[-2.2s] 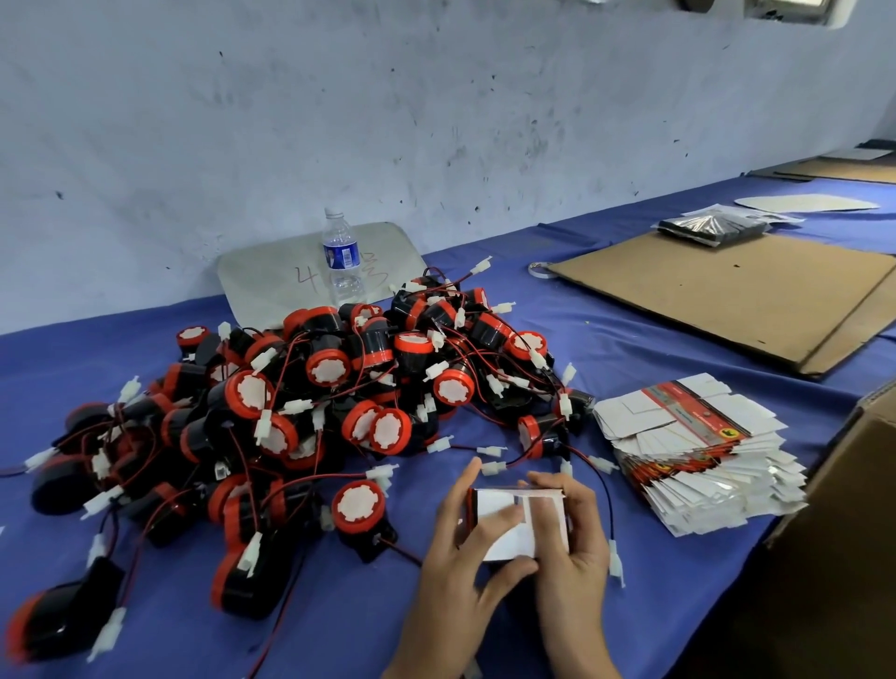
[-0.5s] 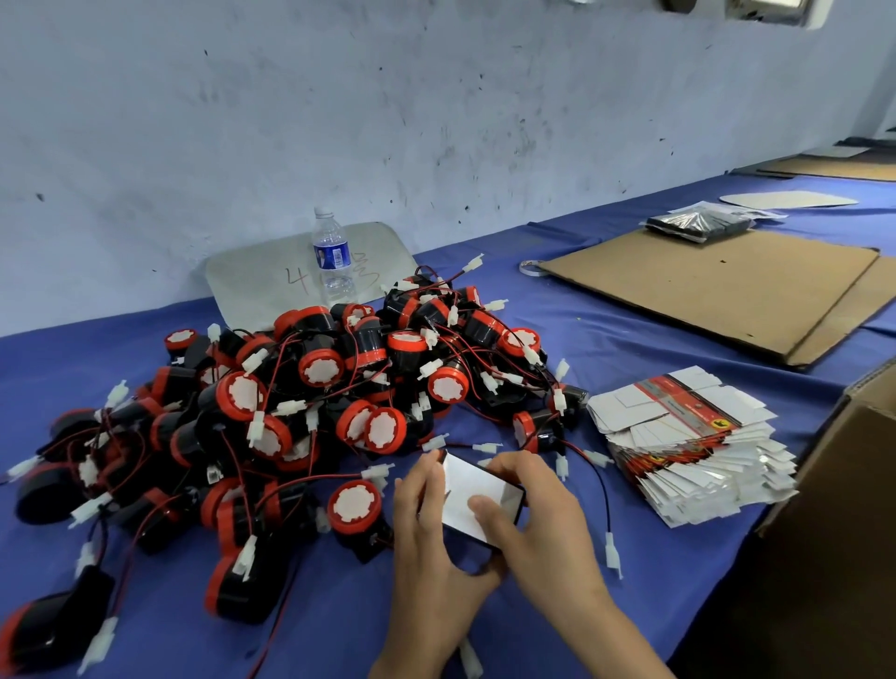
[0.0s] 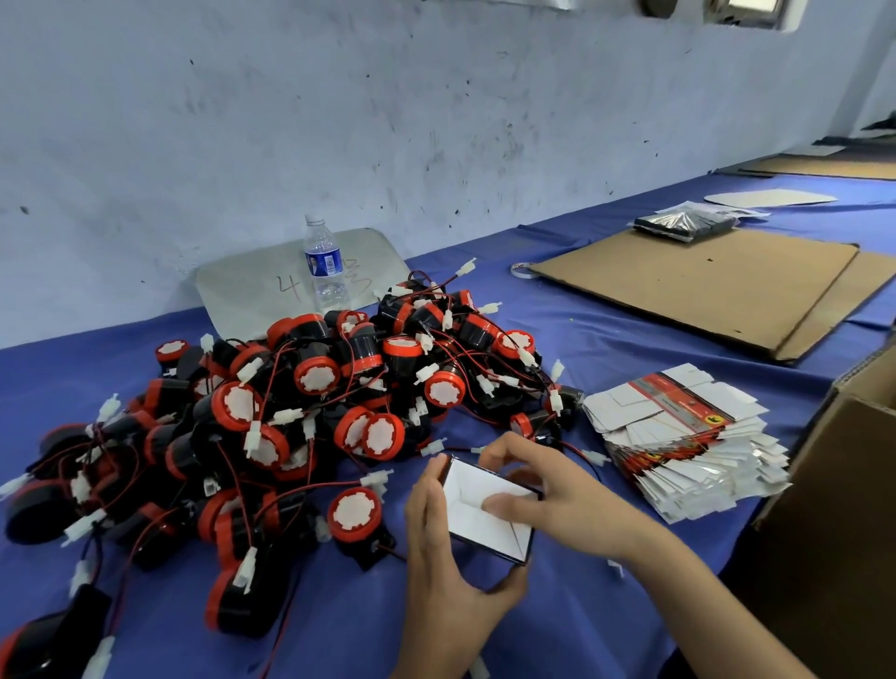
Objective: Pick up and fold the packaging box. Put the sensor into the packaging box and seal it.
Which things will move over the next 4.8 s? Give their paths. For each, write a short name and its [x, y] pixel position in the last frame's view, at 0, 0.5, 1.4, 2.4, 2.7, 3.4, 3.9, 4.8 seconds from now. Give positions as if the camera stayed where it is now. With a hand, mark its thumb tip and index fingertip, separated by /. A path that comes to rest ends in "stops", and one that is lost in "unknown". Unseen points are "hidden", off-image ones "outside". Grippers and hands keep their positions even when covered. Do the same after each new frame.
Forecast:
red and white packaging box: [489, 511] [480, 472] [480, 505] [469, 500] [472, 498] [472, 498] [470, 499] [462, 490]
red and black wired sensor: [382, 435] [382, 435] [386, 385] [465, 502] [464, 504] [471, 504] [472, 506] [465, 502]
left hand: [525, 548]/[445, 453] [521, 549]/[410, 457] [492, 545]/[446, 474] [489, 543]/[446, 480] [499, 528]/[422, 452] [494, 532]/[445, 470] [495, 534]/[444, 471] [469, 522]/[457, 483]

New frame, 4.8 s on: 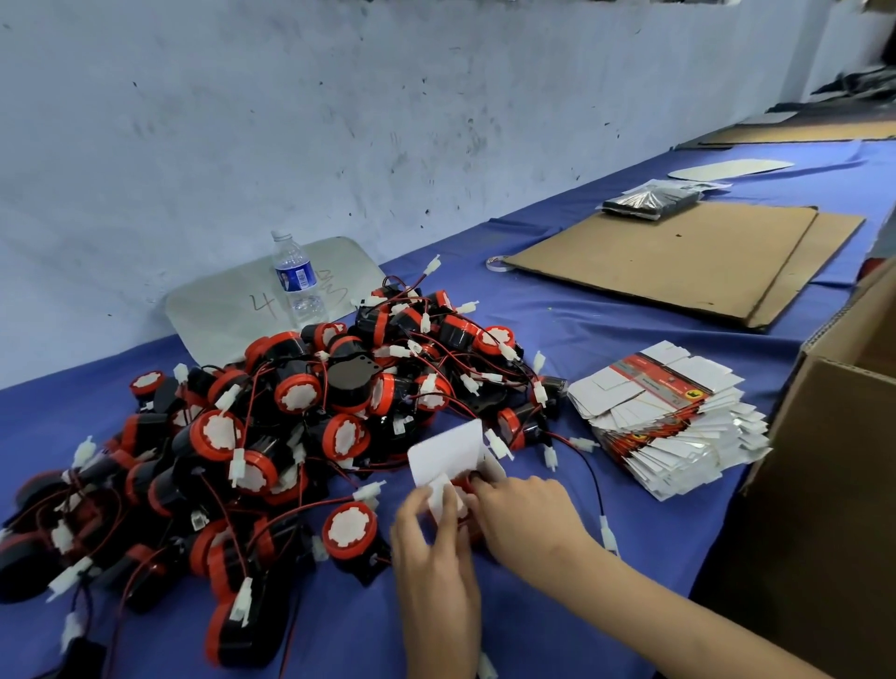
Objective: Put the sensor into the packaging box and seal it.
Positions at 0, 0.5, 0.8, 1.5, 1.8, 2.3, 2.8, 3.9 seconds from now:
red and white packaging box: [455, 493] [454, 493] [462, 488] [467, 492] [467, 504] stops
left hand: [465, 525]/[449, 487] [482, 557]/[482, 491] [507, 592]/[485, 513] [480, 538]/[486, 506] [496, 621]/[501, 542] [497, 539]/[483, 512] [448, 521]/[439, 505] [437, 516]/[450, 510]
right hand: [475, 498]/[475, 493] [485, 488]/[468, 475] [492, 499]/[497, 470] [512, 509]/[483, 500] [519, 473]/[507, 485] [455, 423]/[481, 459] [461, 499]/[436, 479] [467, 519]/[444, 492]

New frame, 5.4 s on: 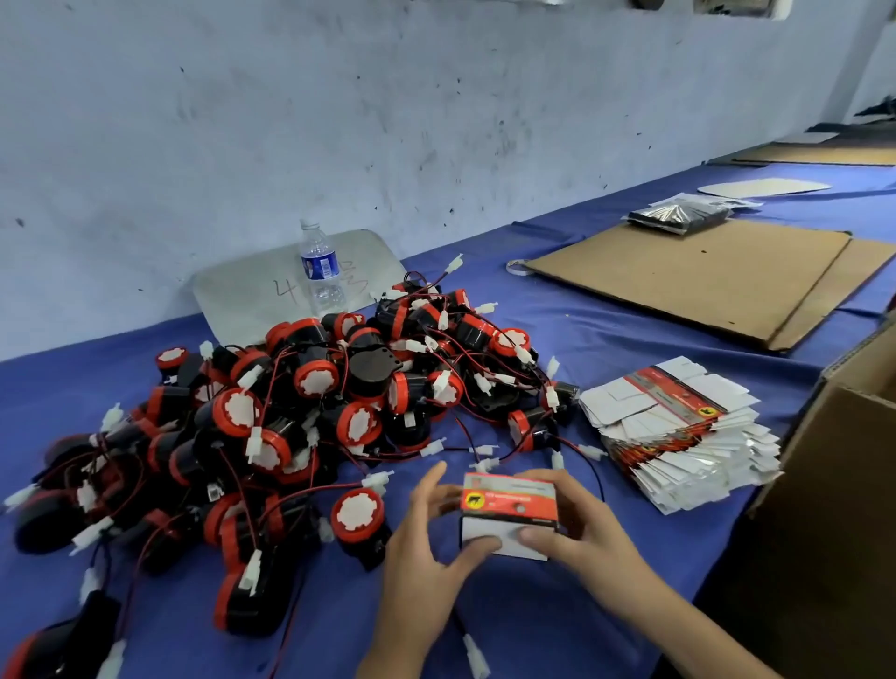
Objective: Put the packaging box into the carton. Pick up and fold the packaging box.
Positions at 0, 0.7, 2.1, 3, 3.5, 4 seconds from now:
red and white packaging box: [508, 515] [593, 431] hidden hidden hidden hidden
red and white packaging box: [668, 398] [668, 398] [660, 382] [462, 495] [461, 498] [449, 536]
left hand: [501, 543]/[455, 464] [454, 519]/[432, 468] [457, 515]/[462, 485] unknown
right hand: [512, 536]/[511, 484] [605, 442]/[643, 402] [678, 334]/[679, 291] [465, 521]/[504, 441] [444, 512]/[489, 421] [443, 582]/[425, 557]

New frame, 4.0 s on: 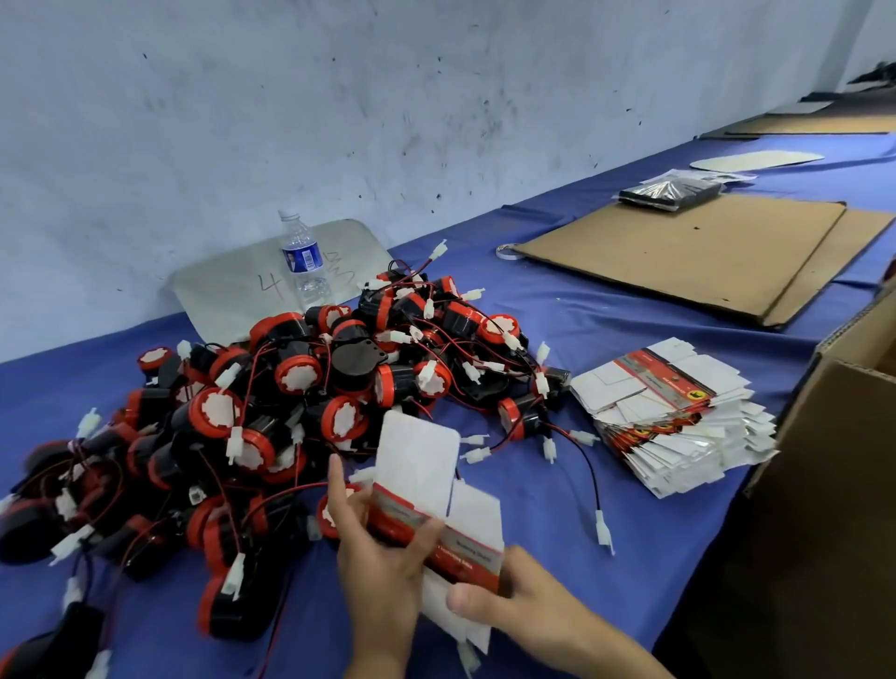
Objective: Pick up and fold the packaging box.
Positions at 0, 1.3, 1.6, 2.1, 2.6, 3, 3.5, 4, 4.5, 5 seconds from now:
red and white packaging box: [435, 532] [473, 525] [473, 524] [447, 537] [489, 537] [494, 545] [501, 556] [495, 529] [481, 512] [479, 514]
left hand: [442, 528]/[330, 465] [471, 549]/[434, 456] [448, 531]/[435, 467] [426, 548]/[408, 473] [463, 520]/[451, 460] [463, 526]/[469, 485] [479, 537]/[448, 462] [434, 508]/[453, 490] [439, 503]/[446, 474] [414, 500]/[414, 479]
right hand: [430, 580]/[411, 554] [506, 504]/[480, 477] [503, 504]/[482, 484] [482, 510]/[471, 468] [508, 471]/[496, 490] [487, 478]/[480, 470] [485, 515]/[464, 496] [488, 473]/[474, 491] [511, 450]/[495, 485] [455, 611]/[479, 546]

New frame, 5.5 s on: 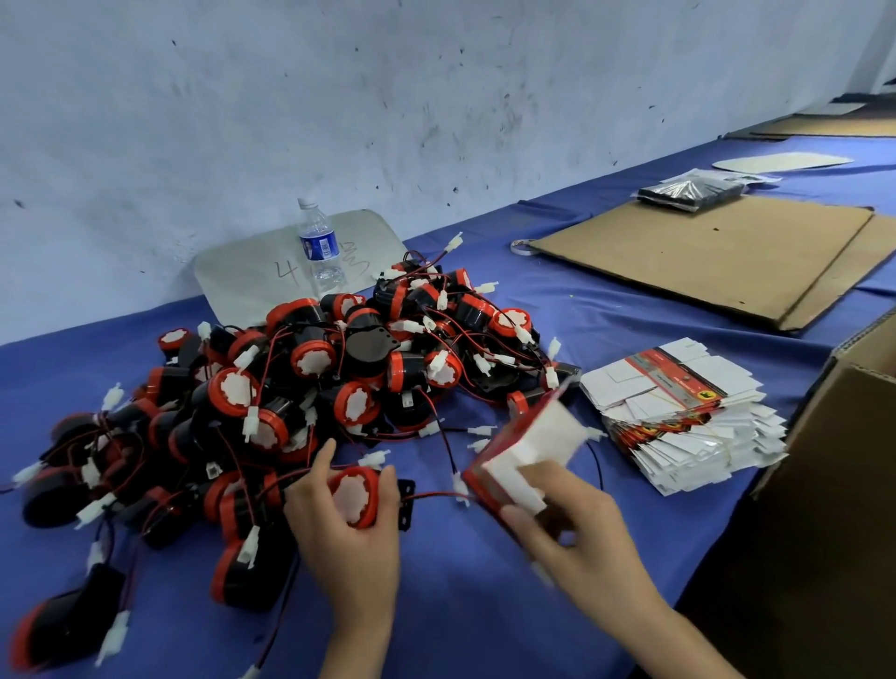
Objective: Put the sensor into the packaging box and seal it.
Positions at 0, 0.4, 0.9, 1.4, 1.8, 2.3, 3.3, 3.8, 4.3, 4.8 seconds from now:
red and white packaging box: [529, 462] [503, 479] [505, 478] [505, 478] [498, 472] [499, 478] [497, 485] [497, 484] [488, 483] [485, 482]
red and black wired sensor: [361, 498] [364, 506] [406, 478] [497, 482] [503, 481] [499, 494] [496, 501] [494, 501] [495, 505] hidden
left hand: [390, 460]/[335, 441] [358, 481]/[348, 456] [439, 496]/[361, 444] [522, 516]/[439, 433] [505, 522]/[456, 440] [509, 524]/[484, 446] [524, 532]/[491, 464] [524, 532]/[488, 457] [520, 520]/[448, 451] [510, 538]/[506, 473]
right hand: [498, 511]/[492, 485] [485, 508]/[486, 484] [566, 480]/[561, 457] [487, 503]/[516, 439] [482, 506]/[486, 465] [508, 497]/[494, 477] [522, 483]/[528, 469] [523, 476]/[499, 434] [511, 482]/[492, 473] [501, 504]/[505, 463]

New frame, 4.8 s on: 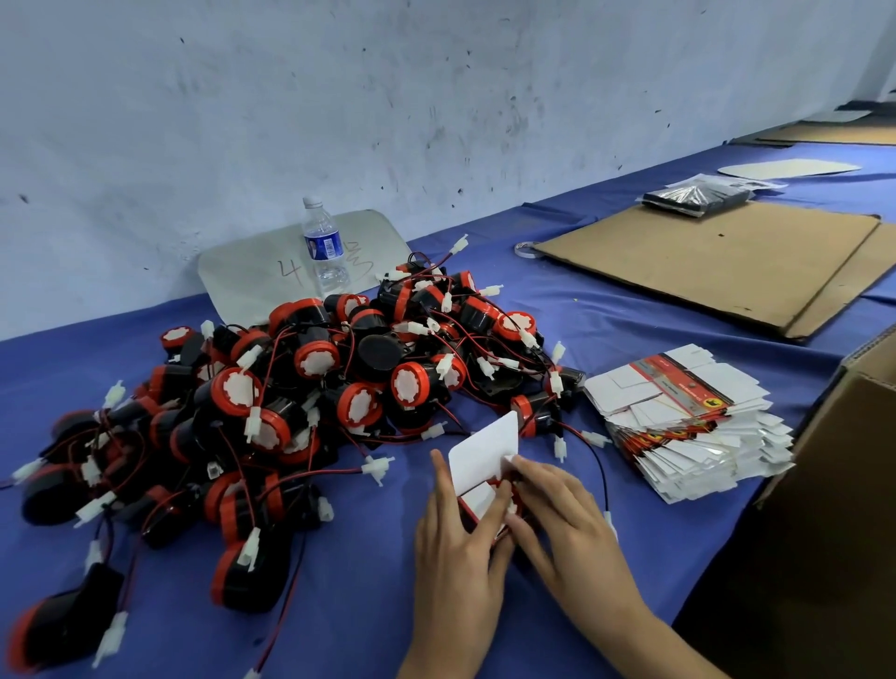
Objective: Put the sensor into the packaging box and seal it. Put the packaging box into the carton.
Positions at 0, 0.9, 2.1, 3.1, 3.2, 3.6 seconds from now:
left hand: [512, 544]/[510, 478] [505, 531]/[510, 505] [483, 513]/[486, 491] [461, 509]/[468, 497] [458, 512]/[471, 497] [484, 544]/[481, 488]
right hand: [505, 509]/[508, 468] [540, 425]/[547, 429] [502, 498]/[491, 477] [516, 510]/[482, 481] stops

